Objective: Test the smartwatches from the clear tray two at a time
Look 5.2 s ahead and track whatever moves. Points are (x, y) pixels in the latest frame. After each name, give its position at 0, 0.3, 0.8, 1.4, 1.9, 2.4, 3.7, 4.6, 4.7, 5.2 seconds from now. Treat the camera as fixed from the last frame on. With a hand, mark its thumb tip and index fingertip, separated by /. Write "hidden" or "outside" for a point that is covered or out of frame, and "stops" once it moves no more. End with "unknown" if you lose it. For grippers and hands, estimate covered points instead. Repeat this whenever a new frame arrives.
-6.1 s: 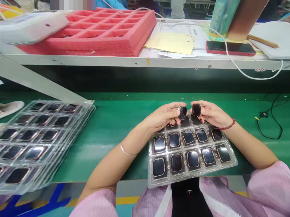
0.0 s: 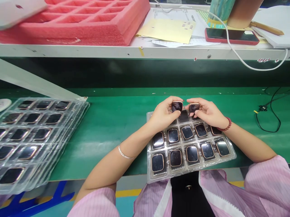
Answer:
rose-gold square smartwatch: (177, 107) (177, 108) (178, 108) (178, 107) (180, 108) (182, 109) (177, 111) (183, 117) stops
rose-gold square smartwatch: (194, 108) (194, 108) (194, 107) (194, 107) (192, 107) (192, 109) (194, 111) (196, 114) stops
rose-gold square smartwatch: hidden hidden hidden hidden hidden hidden hidden (209, 111) (204, 112) (187, 113)
left hand: (181, 113)/(183, 103) (181, 112)/(182, 104) (181, 115)/(183, 103) (178, 117)/(183, 101) (184, 110)/(185, 97) (187, 114)/(186, 100) (183, 114)/(184, 105) (158, 139)/(159, 130) (158, 138)/(156, 131) (158, 142)/(155, 141)
right hand: (193, 113)/(185, 103) (193, 113)/(185, 104) (193, 113)/(185, 101) (192, 115)/(187, 100) (195, 108)/(187, 97) (193, 111)/(187, 102) (191, 115)/(187, 106) (207, 114)/(212, 111) (200, 115)/(203, 111) (187, 113)/(178, 106)

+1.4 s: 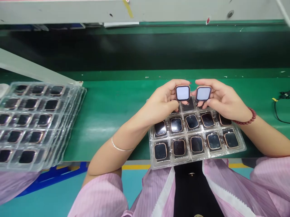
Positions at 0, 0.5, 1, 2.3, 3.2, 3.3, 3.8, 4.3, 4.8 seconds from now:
rose-gold square smartwatch: (183, 93) (185, 94) (188, 96) (181, 98) (188, 105) stops
rose-gold square smartwatch: (203, 93) (202, 93) (201, 95) (203, 98) (205, 102) stops
rose-gold square smartwatch: (160, 128) (160, 128) (160, 128) (160, 128) (160, 128) (160, 128) (159, 131) (185, 90) (182, 92)
rose-gold square smartwatch: hidden hidden hidden hidden (219, 98) (214, 99) (192, 100) (201, 89) (199, 92)
left hand: (182, 105)/(189, 86) (190, 96)/(191, 80) (193, 101)/(192, 84) (188, 102)/(190, 91) (161, 127)/(161, 118) (160, 127)/(157, 119) (160, 131)/(157, 130) (186, 88)/(189, 80) (182, 90)/(185, 83)
right hand: (200, 103)/(194, 84) (204, 95)/(194, 79) (202, 97)/(193, 86) (198, 103)/(193, 92) (217, 101)/(222, 99) (208, 103)/(212, 98) (193, 101)/(183, 91) (203, 91)/(195, 82) (201, 94)/(191, 87)

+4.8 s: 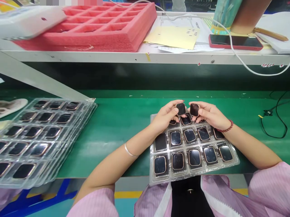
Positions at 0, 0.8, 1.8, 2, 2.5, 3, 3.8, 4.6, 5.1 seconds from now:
rose-gold square smartwatch: (181, 109) (180, 113) (180, 115) (180, 115) (179, 114) (178, 112) (179, 112) (180, 115) (180, 116)
rose-gold square smartwatch: (194, 110) (197, 114) (196, 115) (196, 115) (195, 114) (194, 115) (196, 113) (196, 116) (196, 116)
left hand: (181, 108)/(183, 102) (183, 114)/(185, 108) (183, 116)/(185, 111) (183, 116)/(186, 111) (182, 116)/(183, 110) (183, 118)/(183, 107) (182, 118)/(184, 106) (182, 116)/(185, 111) (182, 116)/(185, 111)
right hand: (196, 111)/(188, 105) (193, 116)/(189, 111) (191, 117)/(188, 112) (191, 116)/(188, 112) (192, 115)/(188, 111) (192, 122)/(186, 112) (193, 119)/(188, 109) (192, 117)/(188, 114) (192, 117)/(188, 114)

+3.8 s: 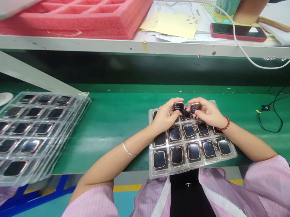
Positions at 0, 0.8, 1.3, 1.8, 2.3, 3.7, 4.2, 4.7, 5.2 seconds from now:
left hand: (181, 113)/(184, 101) (181, 111)/(184, 106) (181, 111)/(184, 106) (180, 111)/(182, 103) (180, 114)/(182, 101) (181, 112)/(182, 100) (180, 112)/(183, 100) (183, 111)/(183, 106) (181, 104)/(184, 106)
right hand: (192, 114)/(188, 104) (192, 112)/(187, 109) (191, 112)/(187, 109) (192, 116)/(185, 106) (192, 115)/(186, 106) (192, 112)/(187, 104) (192, 113)/(187, 105) (191, 111)/(187, 106) (191, 110)/(191, 110)

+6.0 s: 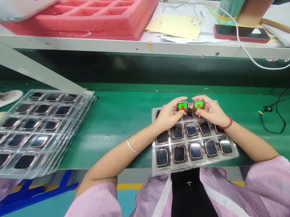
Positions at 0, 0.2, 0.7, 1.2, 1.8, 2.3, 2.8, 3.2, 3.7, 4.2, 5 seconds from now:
rose-gold square smartwatch: (183, 107) (182, 108) (181, 109) (181, 108) (180, 107) (179, 101) (175, 95) (182, 105) stops
rose-gold square smartwatch: (198, 105) (198, 106) (199, 108) (198, 105) (196, 107) (198, 102) (204, 95) (199, 105) (200, 107) stops
left hand: (184, 112)/(188, 99) (185, 112)/(187, 101) (185, 111)/(187, 104) (184, 114)/(187, 102) (184, 112)/(185, 101) (186, 110)/(181, 92) (172, 88)/(185, 99) (186, 112)/(186, 99) (186, 113)/(188, 100) stops
right hand: (194, 112)/(192, 101) (194, 113)/(192, 102) (195, 109)/(192, 106) (195, 112)/(191, 100) (195, 114)/(189, 103) (195, 112)/(193, 93) (209, 88)/(194, 99) (194, 112)/(192, 100) (194, 112)/(193, 105) stops

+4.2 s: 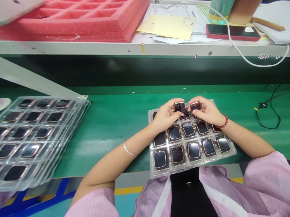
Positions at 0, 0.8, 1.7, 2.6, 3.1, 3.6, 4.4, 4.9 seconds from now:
rose-gold square smartwatch: (179, 107) (179, 107) (181, 108) (179, 107) (180, 189) (177, 106) (176, 107) hidden
left hand: (183, 114)/(184, 102) (183, 113)/(185, 102) (182, 113)/(185, 100) (184, 120)/(186, 101) outside/(202, 203) (182, 112)/(184, 98) (181, 111)/(182, 103) unknown
right hand: (191, 112)/(189, 105) (192, 112)/(188, 105) (192, 112)/(187, 106) (194, 113)/(190, 106) (200, 102)/(188, 101) unknown

